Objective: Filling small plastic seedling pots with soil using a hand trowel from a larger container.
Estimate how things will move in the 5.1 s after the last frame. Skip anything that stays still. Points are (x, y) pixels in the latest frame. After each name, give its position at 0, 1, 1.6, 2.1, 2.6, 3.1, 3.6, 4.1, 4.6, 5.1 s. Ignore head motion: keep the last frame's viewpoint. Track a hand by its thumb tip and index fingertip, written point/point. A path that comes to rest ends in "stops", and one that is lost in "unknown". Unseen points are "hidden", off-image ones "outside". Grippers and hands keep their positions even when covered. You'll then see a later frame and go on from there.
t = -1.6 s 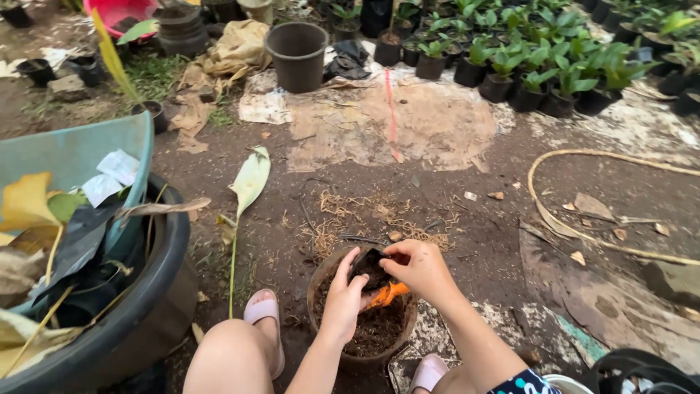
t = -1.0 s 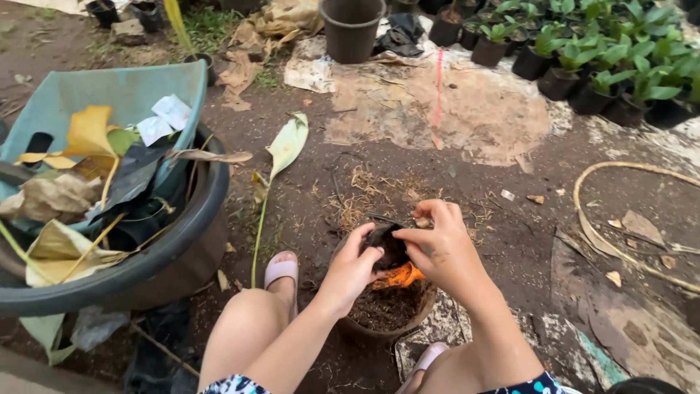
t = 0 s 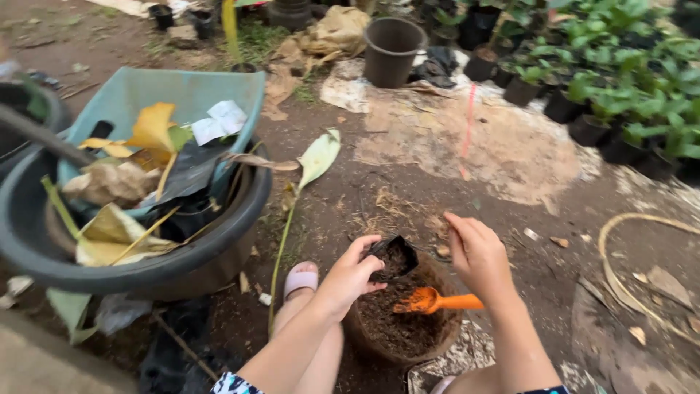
small black plastic seedling bag: (392, 258) outside outside hidden hidden hidden hidden hidden hidden hidden
left hand: (383, 262)/(381, 241) outside (136, 373)/(103, 360) (578, 297)/(591, 274) (557, 356)/(565, 360) (585, 349)/(604, 378) outside outside outside (531, 330)/(546, 328)
right hand: (454, 230)/(446, 219) (406, 215)/(394, 192) (506, 234)/(506, 213) outside outside outside outside outside outside outside

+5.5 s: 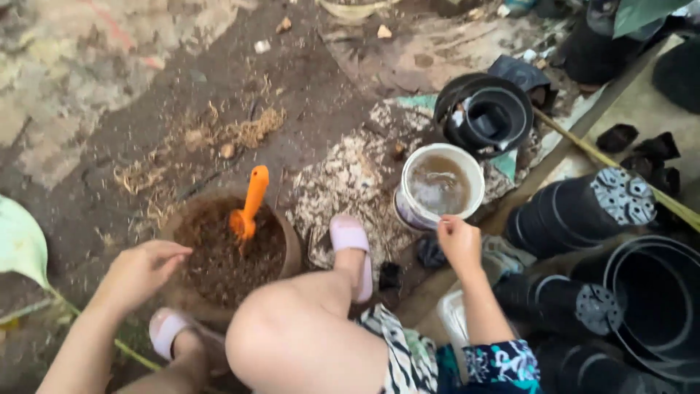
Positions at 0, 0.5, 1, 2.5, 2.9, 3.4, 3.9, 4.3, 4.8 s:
small black plastic seedling bag: (431, 253) (407, 269) (111, 258) (57, 290) (60, 276) (107, 261) (101, 266) (120, 254) (109, 248)
left hand: (178, 261)/(187, 257) (166, 272)/(169, 248) (149, 248)/(125, 242) (84, 260)/(81, 254) (67, 251)/(57, 229) (127, 250)/(107, 232) (130, 252)/(123, 239) (132, 253)/(129, 235) (115, 232)/(122, 209)
right hand: (442, 225)/(442, 221) (398, 274)/(396, 270) (199, 252)/(181, 242) (122, 241)/(126, 235) (151, 220)/(141, 225) (167, 224)/(155, 215) (135, 245)/(135, 239) (174, 275)/(170, 277) (168, 258)/(150, 257)

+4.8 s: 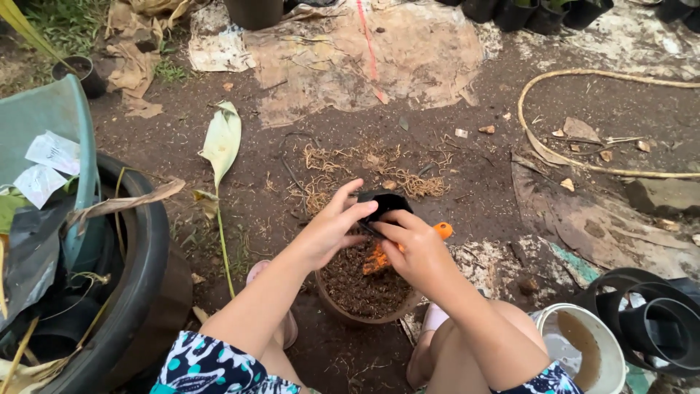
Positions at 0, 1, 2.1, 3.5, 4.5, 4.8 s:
small black plastic seedling bag: (384, 210) (356, 203) (320, 213) (329, 211) (318, 205) (318, 204)
orange plastic hand trowel: (383, 255) (383, 255) (401, 222) (385, 253) (394, 249) (394, 249)
left hand: (378, 200)/(360, 183) (366, 197)/(352, 188) (318, 201)/(310, 200) (328, 197)/(317, 200) (313, 194)/(304, 195) (316, 192)/(305, 193)
right hand: (385, 239)/(373, 230) (368, 246)/(369, 207) (407, 225)/(409, 226) (398, 252)/(401, 253) (379, 267)/(374, 270) (394, 305)/(388, 305)

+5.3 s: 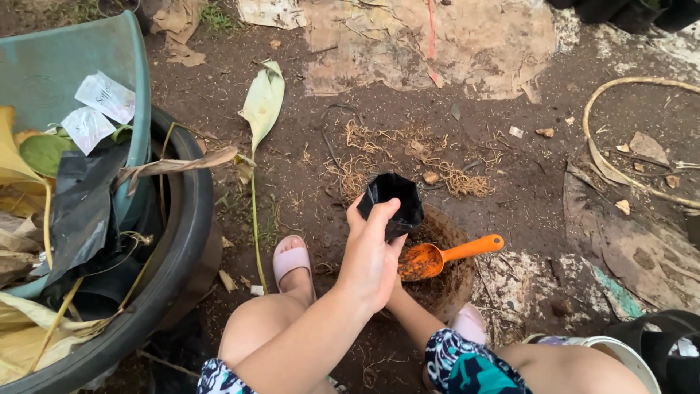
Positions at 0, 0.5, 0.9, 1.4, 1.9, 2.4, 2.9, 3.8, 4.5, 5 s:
small black plastic seedling bag: (393, 202) (400, 219) (395, 261) (396, 280) (362, 249) (344, 242) (351, 245) (411, 260) stops
left hand: (396, 195)/(375, 189) (396, 212)/(383, 198) (369, 244)/(377, 244) (372, 269)/(387, 262) (340, 237)/(346, 232) (319, 238)/(329, 232) (329, 238)/(336, 234) (389, 251)/(402, 238) (394, 250)/(405, 233) (394, 249)/(405, 232)
right hand: (394, 288)/(388, 284) (394, 277)/(390, 270) (444, 249)/(438, 224) (417, 291)/(397, 276) (415, 226)/(414, 229) (366, 288)/(367, 283) (380, 285)/(379, 275) (443, 266)/(413, 245) (440, 255)/(434, 248) (429, 244)/(439, 229)

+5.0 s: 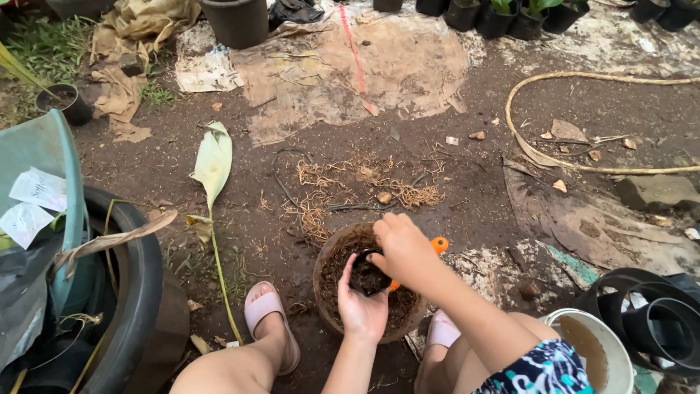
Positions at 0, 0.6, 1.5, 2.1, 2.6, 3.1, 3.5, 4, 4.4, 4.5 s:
small black plastic seedling bag: (367, 275) (370, 275) (296, 278) (299, 273) (315, 272) (363, 266) (368, 264) (363, 258) (368, 266) (369, 263)
left hand: (347, 270)/(356, 252) (349, 270)/(358, 252) (272, 283)/(279, 269) (276, 276)/(285, 263) (290, 275)/(300, 263) (340, 262)/(348, 245) (342, 264)/(350, 246) (341, 260)/(346, 242) (347, 262)/(356, 242) (345, 262)/(354, 242)
right hand: (375, 258)/(381, 242) (376, 265)/(379, 235) (358, 283)/(355, 276) (336, 310)/(345, 293) (355, 308)/(352, 300) (384, 264)/(362, 250) (387, 264)/(365, 245) (387, 249)/(371, 243) (381, 258)/(371, 259) (385, 262)/(377, 254)

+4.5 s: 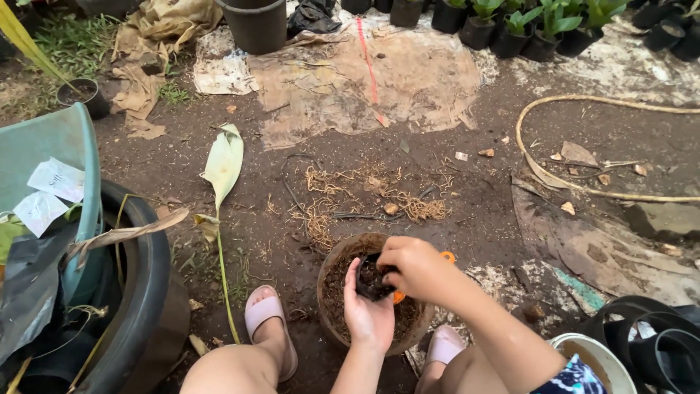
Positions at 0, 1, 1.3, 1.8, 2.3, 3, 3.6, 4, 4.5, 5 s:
small black plastic seedling bag: (374, 278) (381, 284) (381, 282) (384, 280) (390, 285) (387, 286) (383, 287) (381, 285) stops
left hand: (350, 276)/(360, 256) (357, 277)/(370, 257) (356, 276)/(368, 257) (361, 276)/(366, 258) (361, 273)/(381, 259) (359, 271)/(385, 253) (356, 269)/(381, 249) (361, 271)/(383, 251) (355, 271)/(375, 252) (358, 271)/(377, 251)
right hand: (391, 279)/(383, 270) (382, 275)/(386, 259) (387, 277)/(389, 256) (402, 268)/(396, 256) (385, 263)/(379, 262) (392, 268)/(384, 255) (399, 271)/(388, 270) (381, 270)/(386, 268) (378, 276)/(376, 265) (390, 275)/(388, 266)

